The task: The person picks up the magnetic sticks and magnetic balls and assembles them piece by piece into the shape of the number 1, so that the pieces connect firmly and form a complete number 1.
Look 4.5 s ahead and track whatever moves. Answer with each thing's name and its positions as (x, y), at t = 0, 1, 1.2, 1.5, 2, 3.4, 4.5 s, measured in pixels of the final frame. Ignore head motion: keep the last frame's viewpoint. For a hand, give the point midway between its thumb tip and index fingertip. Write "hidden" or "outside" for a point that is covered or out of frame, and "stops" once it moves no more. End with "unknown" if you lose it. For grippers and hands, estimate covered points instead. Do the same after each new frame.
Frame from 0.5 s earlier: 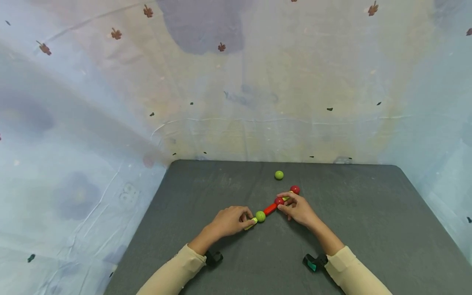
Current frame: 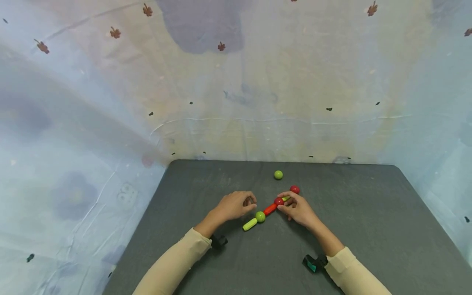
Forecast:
green magnetic ball: (278, 175) (278, 175) (278, 175) (278, 175) (278, 175) (260, 186) (242, 214)
left hand: (254, 207) (268, 178) (270, 176) (273, 175) (277, 176) (259, 187) (241, 215)
right hand: (276, 203) (277, 203) (278, 203) (277, 203) (277, 203) (278, 202) (256, 222)

